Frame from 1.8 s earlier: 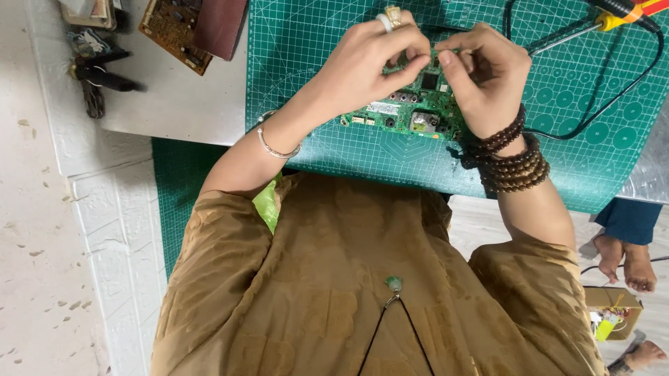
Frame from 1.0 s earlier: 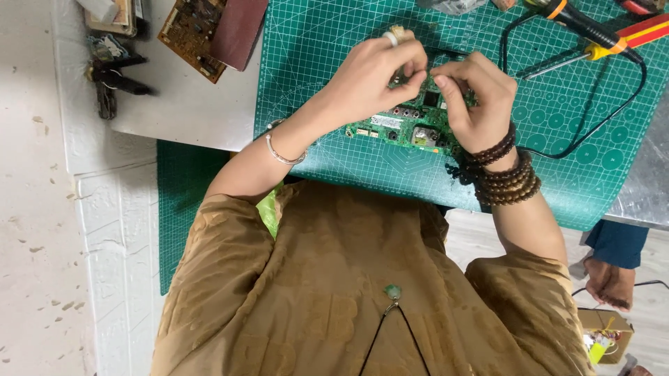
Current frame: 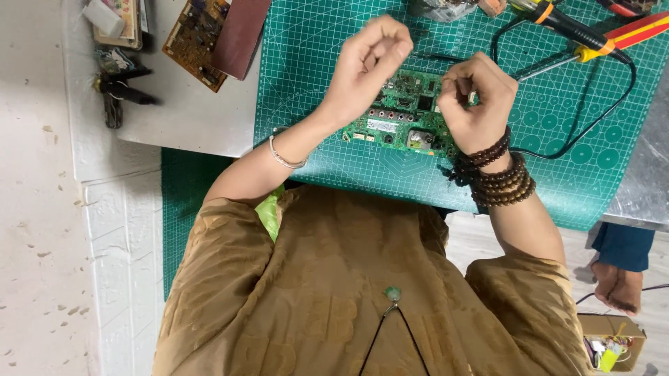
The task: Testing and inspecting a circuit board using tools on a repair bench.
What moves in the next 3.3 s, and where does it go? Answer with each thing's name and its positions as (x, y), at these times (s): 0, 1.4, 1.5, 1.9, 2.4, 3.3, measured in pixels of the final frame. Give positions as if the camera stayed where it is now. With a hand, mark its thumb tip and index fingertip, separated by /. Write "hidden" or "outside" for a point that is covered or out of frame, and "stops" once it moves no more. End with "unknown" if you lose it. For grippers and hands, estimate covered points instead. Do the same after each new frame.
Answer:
thin copper wire strand: hidden (430, 84) (430, 84) (432, 81) (435, 75) (425, 71)
left hand: (407, 46)/(410, 51) (427, 84)/(423, 83) (425, 84)/(426, 80) (423, 78)/(420, 81) (415, 67)/(410, 74) (420, 66)/(414, 66)
right hand: (450, 82)/(448, 91) (435, 81)/(434, 85) (431, 82)/(434, 86) (436, 85)/(437, 91) (449, 79)/(450, 83) (425, 73)/(429, 74)

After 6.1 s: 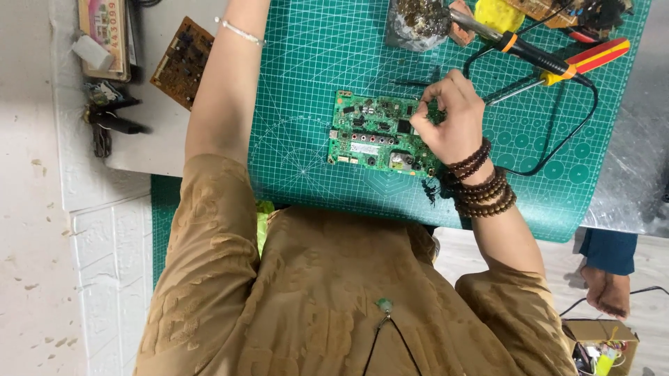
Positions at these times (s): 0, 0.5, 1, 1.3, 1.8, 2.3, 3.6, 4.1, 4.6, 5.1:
right hand: (425, 105)/(427, 105) (422, 105)/(425, 106) (416, 104)/(421, 106) (407, 111)/(413, 108) (402, 115)/(410, 118) (397, 116)/(406, 117) (430, 104)/(430, 105) (427, 94)/(428, 99) (417, 98)/(420, 103) (415, 100)/(418, 102)

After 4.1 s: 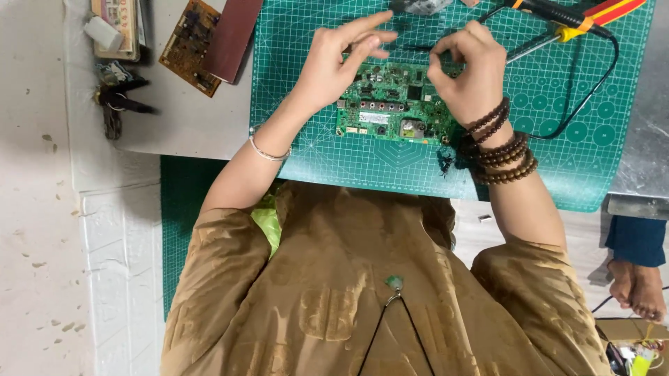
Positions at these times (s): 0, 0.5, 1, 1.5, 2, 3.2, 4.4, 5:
left hand: (377, 41)/(390, 20) (375, 29)/(375, 52) (394, 62)/(399, 25) (394, 67)/(387, 66) (393, 68)/(392, 69) (383, 62)/(384, 67) (395, 65)/(394, 67) (384, 65)/(382, 67)
right hand: (434, 52)/(436, 56) (423, 60)/(427, 65) (421, 58)/(425, 60) (412, 66)/(415, 67) (405, 73)/(407, 72) (414, 77)/(414, 78) (405, 72)/(404, 84) (415, 75)/(414, 90)

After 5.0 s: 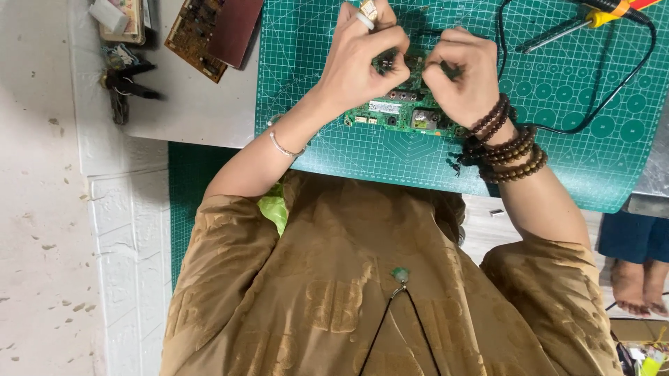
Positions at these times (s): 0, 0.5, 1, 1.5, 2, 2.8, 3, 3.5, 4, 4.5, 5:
thin copper wire strand: (416, 57) hidden hidden hidden hidden hidden hidden (417, 42) (418, 43) (417, 47) (415, 53)
left hand: (397, 52)/(395, 55) (379, 32)/(377, 34) (395, 31)/(371, 50) (391, 28)/(400, 24) (388, 27)/(373, 42) (400, 39)/(399, 36) (399, 38)/(398, 37) (405, 42)/(403, 41) (405, 42)/(405, 41) (404, 44)/(405, 45) (409, 52)/(406, 49)
right hand: (430, 64)/(428, 80) (444, 53)/(438, 71) (444, 53)/(438, 70) (440, 55)/(434, 71) (437, 55)/(433, 72) (435, 55)/(432, 73) (437, 53)/(433, 69) (428, 43)/(427, 46) (432, 40)/(429, 45) (430, 44)/(429, 50) (422, 50)/(423, 55)

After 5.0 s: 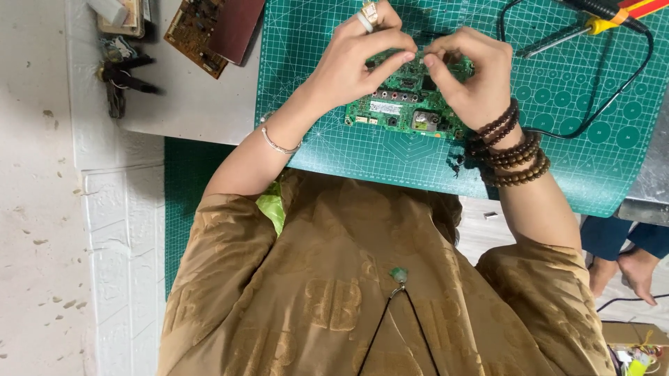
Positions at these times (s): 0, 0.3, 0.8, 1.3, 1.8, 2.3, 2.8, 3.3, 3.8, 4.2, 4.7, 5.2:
left hand: (414, 53)/(410, 50) (415, 57)/(414, 53) (413, 57)/(411, 56) (414, 57)/(407, 57) (402, 40)/(412, 31) (411, 57)/(405, 61) (408, 54)/(397, 60) (411, 58)/(410, 52) (409, 55)/(401, 63) (412, 59)/(405, 64) (415, 64)/(408, 68) (405, 50)/(399, 62)
right hand: (425, 51)/(426, 56) (422, 57)/(423, 63) (418, 59)/(418, 61) (416, 62)/(415, 63) (422, 54)/(422, 60) (417, 61)/(418, 62) (425, 55)/(426, 61) (426, 54)/(426, 57) (426, 55)/(427, 63) (430, 54)/(430, 56) (434, 63)/(434, 66) (448, 59)/(448, 63)

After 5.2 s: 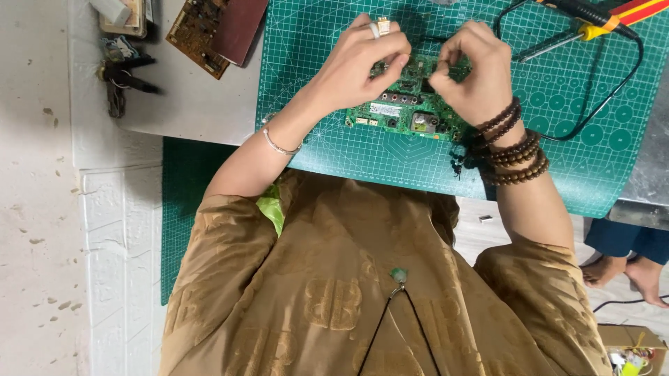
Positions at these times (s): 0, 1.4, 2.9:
left hand: (406, 53)/(400, 65) (393, 40)/(389, 45) (404, 47)/(400, 55)
right hand: (446, 63)/(446, 66) (390, 235)/(412, 199) (497, 316)/(469, 247)

